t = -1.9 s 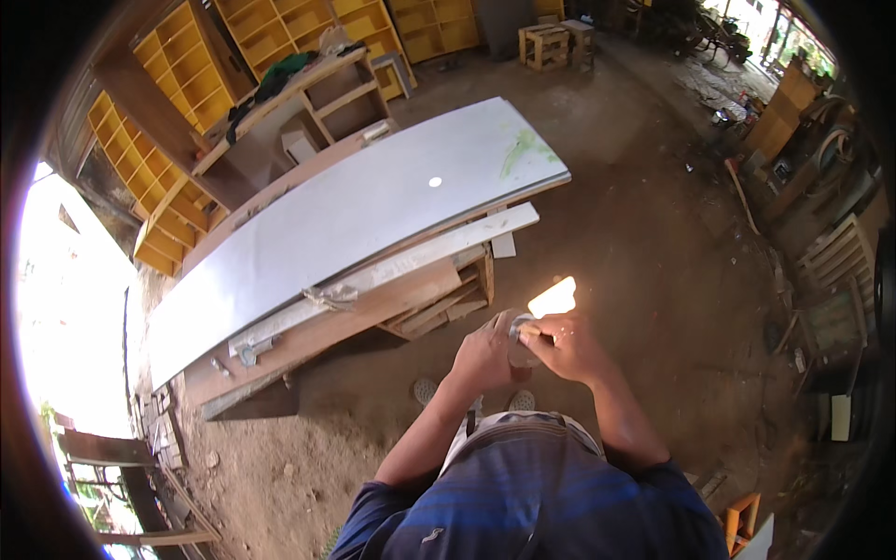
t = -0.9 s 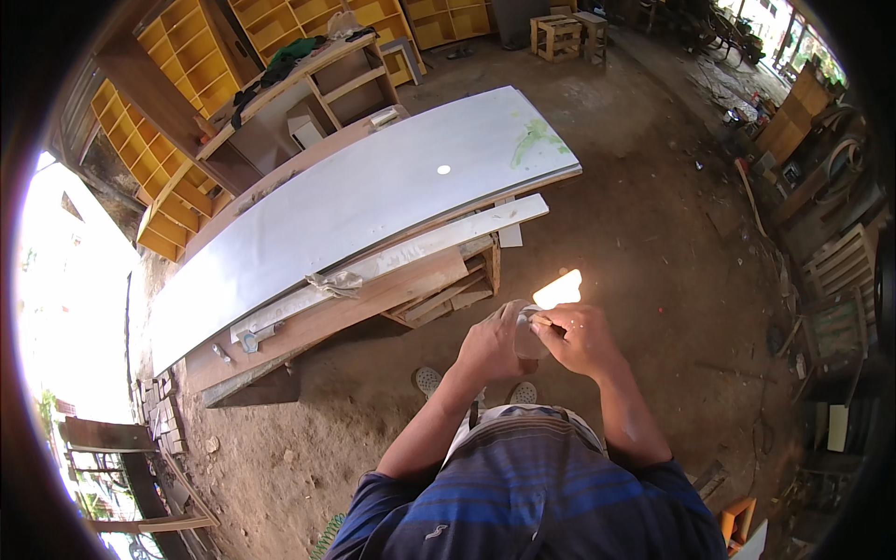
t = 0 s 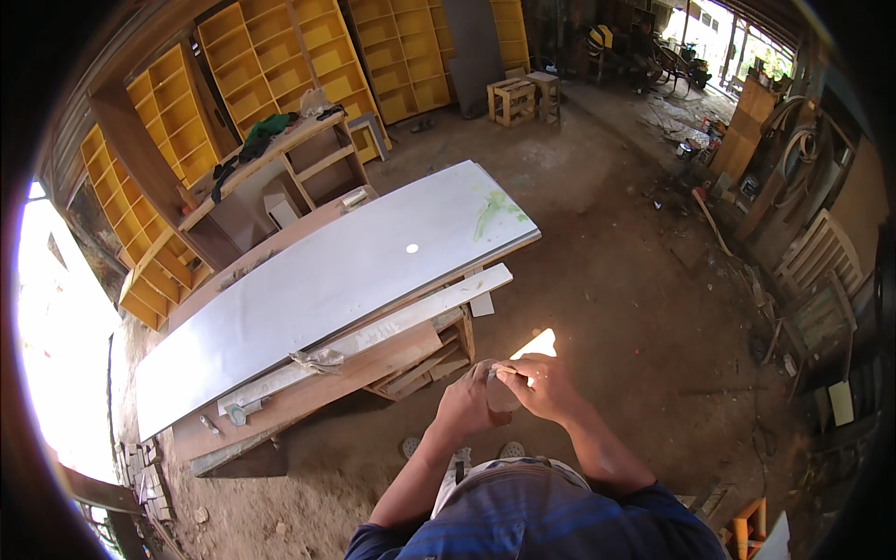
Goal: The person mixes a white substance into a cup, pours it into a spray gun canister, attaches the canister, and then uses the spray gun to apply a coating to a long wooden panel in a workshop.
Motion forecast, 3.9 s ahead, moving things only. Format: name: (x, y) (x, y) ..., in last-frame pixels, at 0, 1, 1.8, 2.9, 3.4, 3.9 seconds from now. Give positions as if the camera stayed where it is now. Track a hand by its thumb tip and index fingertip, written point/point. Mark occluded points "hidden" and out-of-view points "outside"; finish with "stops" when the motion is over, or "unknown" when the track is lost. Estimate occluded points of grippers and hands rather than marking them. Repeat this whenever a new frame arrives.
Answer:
flat wooden stirring stick: (507, 370) (505, 375) (514, 375) (504, 390) (501, 385) (502, 368)
right hand: (502, 375)/(500, 369) (500, 381)/(500, 374) (514, 380)/(511, 375) (506, 395)/(504, 388) (502, 390)/(498, 384) (503, 376)/(500, 371)

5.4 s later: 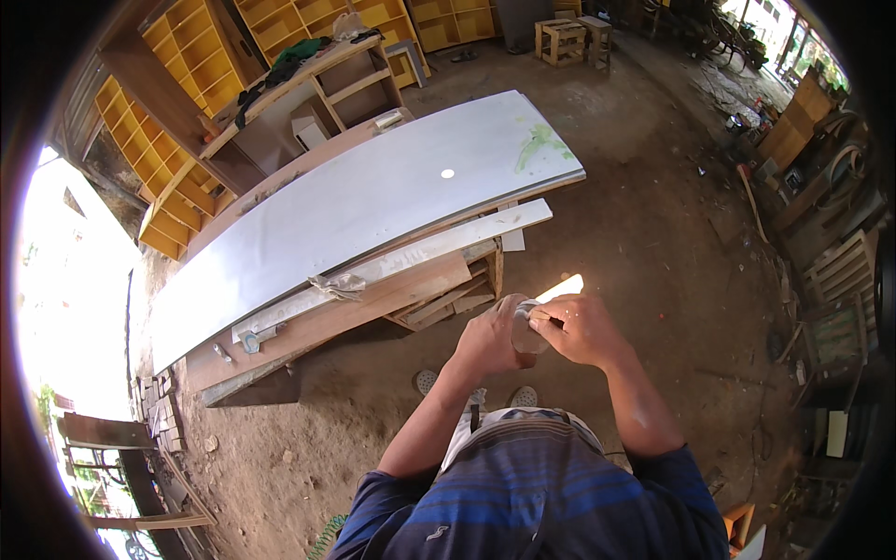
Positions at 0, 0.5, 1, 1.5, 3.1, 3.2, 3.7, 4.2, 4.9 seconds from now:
translucent plastic cup: (528, 329) (530, 330) (513, 333) (448, 326) (242, 348) (240, 348) (230, 354) (223, 364) (220, 360)
flat wooden stirring stick: (536, 315) (535, 306) (513, 310) (432, 307) (216, 339) (213, 338) (207, 349) (202, 355) (198, 355)
left hand: (530, 357)/(521, 299) (536, 360)/(523, 300) (517, 359)/(502, 302) (454, 349)/(423, 301) (251, 352)/(229, 347) (250, 353)/(228, 348) (239, 363)/(218, 351) (232, 373)/(213, 356) (228, 371)/(209, 353)
right hand: (536, 319)/(536, 313) (536, 314)/(535, 307) (514, 315)/(511, 310) (431, 312)/(427, 305) (216, 340)/(217, 341) (215, 338)/(215, 338) (207, 349)/(207, 349) (202, 355)/(203, 355) (198, 355)/(199, 354)

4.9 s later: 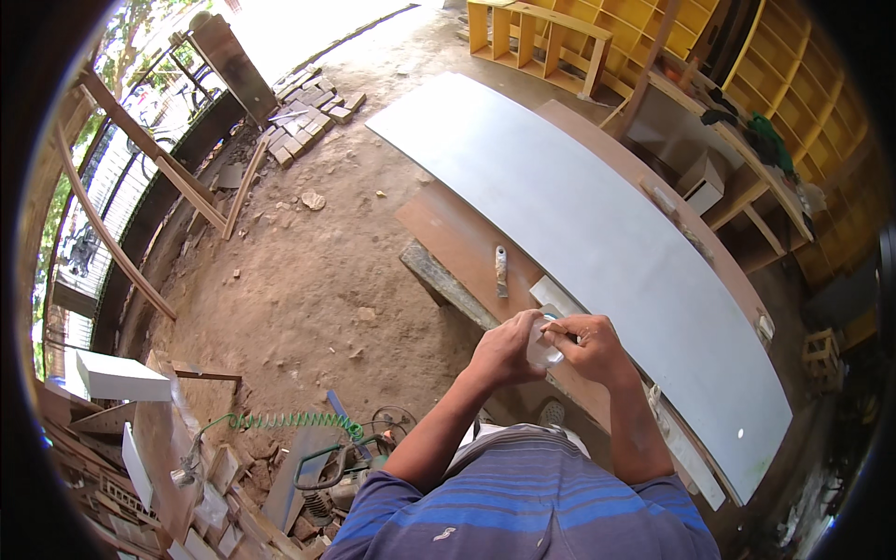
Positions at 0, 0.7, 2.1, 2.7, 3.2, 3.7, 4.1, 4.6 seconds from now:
translucent plastic cup: (545, 346) (539, 347) (524, 359) (525, 351) (532, 355) (534, 356) (528, 354) (520, 353)
flat wooden stirring stick: (549, 329) (541, 326) (527, 341) (527, 331) (534, 335) (537, 338) (526, 339) (517, 336)
left hand: (540, 369)/(538, 314) (540, 370)/(528, 318) (532, 383)/(505, 334) (533, 372)/(511, 323) (538, 378)/(519, 325) (540, 375)/(518, 328) (535, 378)/(510, 330) (530, 377)/(503, 325)
right hand: (551, 331)/(549, 326) (543, 334)/(538, 327) (530, 348)/(525, 342) (529, 336)/(526, 330) (538, 343)/(531, 337) (540, 343)/(536, 340) (531, 351)/(527, 346) (520, 339)/(516, 333)

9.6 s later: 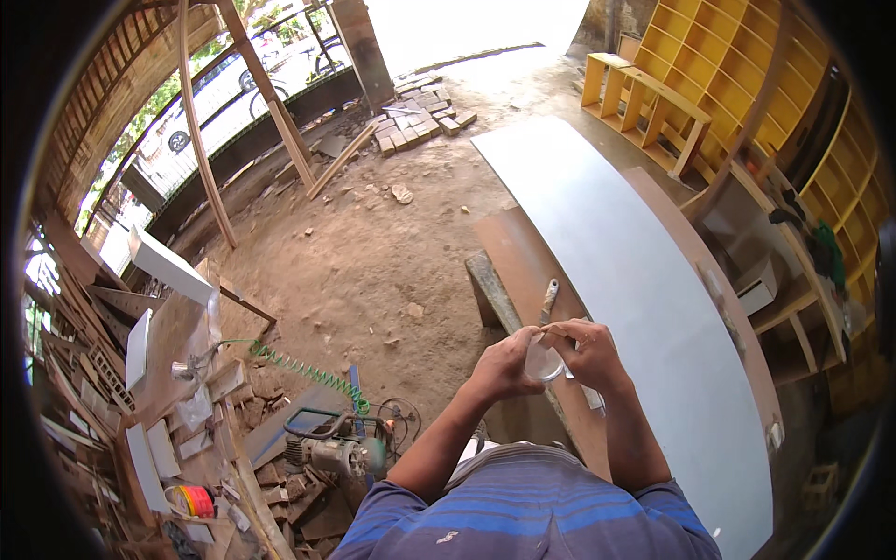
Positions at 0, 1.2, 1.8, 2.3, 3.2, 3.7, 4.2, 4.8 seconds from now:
translucent plastic cup: (543, 360) (450, 331) (404, 318) (370, 299) (328, 308) (272, 309) (236, 339) (221, 377)
flat wooden stirring stick: (545, 335) (418, 309) (369, 299) (329, 233) (271, 231) (208, 257) (190, 302) (178, 350)
left hand: (542, 382)/(535, 330) (452, 354)/(439, 305) (409, 341)/(388, 300) (384, 316)/(353, 290) (344, 312)/(309, 308) (284, 314)/(255, 311) (248, 340)/(226, 347) (227, 364)/(215, 391)
right hand: (549, 339)/(548, 333) (438, 311)/(437, 310) (396, 298)/(393, 296) (366, 221)/(360, 219) (305, 223)/(300, 227) (237, 238)/(234, 241) (215, 286)/(215, 290) (197, 341)/(199, 348)

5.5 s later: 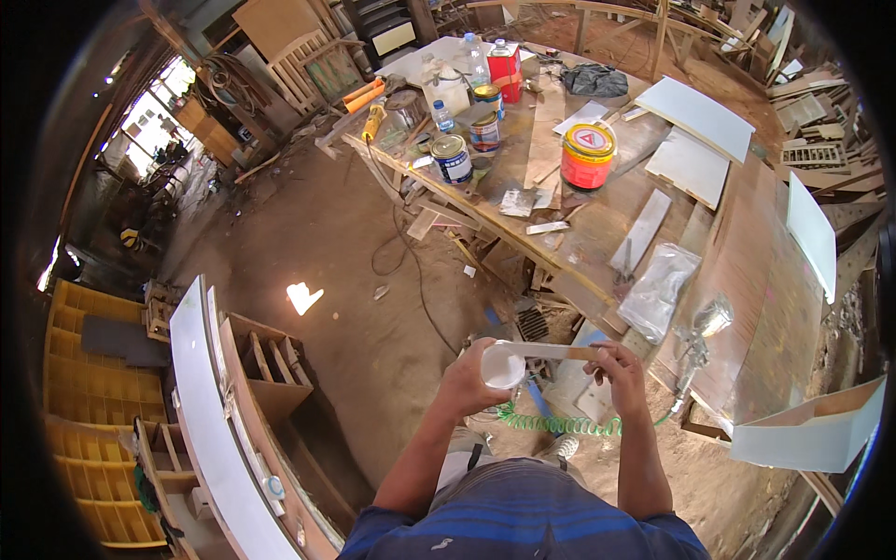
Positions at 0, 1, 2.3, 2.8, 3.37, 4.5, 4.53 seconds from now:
translucent plastic cup: (501, 367) (394, 315) (682, 321) (674, 318) (692, 327) (732, 362) (732, 362)
flat wooden stirring stick: (552, 351) (445, 144) stops
metal spray gun with canister and green hose: (699, 340) (699, 340) (709, 432) (710, 418) (709, 406) (655, 411) (652, 413)
left hand: (507, 390)/(494, 341) (393, 326)/(393, 288) (690, 344)/(696, 306) (682, 344)/(689, 295) (698, 346)/(713, 284) (661, 445)/(680, 401) (658, 447)/(677, 403)
right hand: (600, 350)/(591, 342) (525, 219)/(554, 213) (684, 452)/(691, 451) (690, 444)/(703, 437) (689, 437)/(702, 429) (642, 491)/(681, 457) (649, 492)/(693, 461)

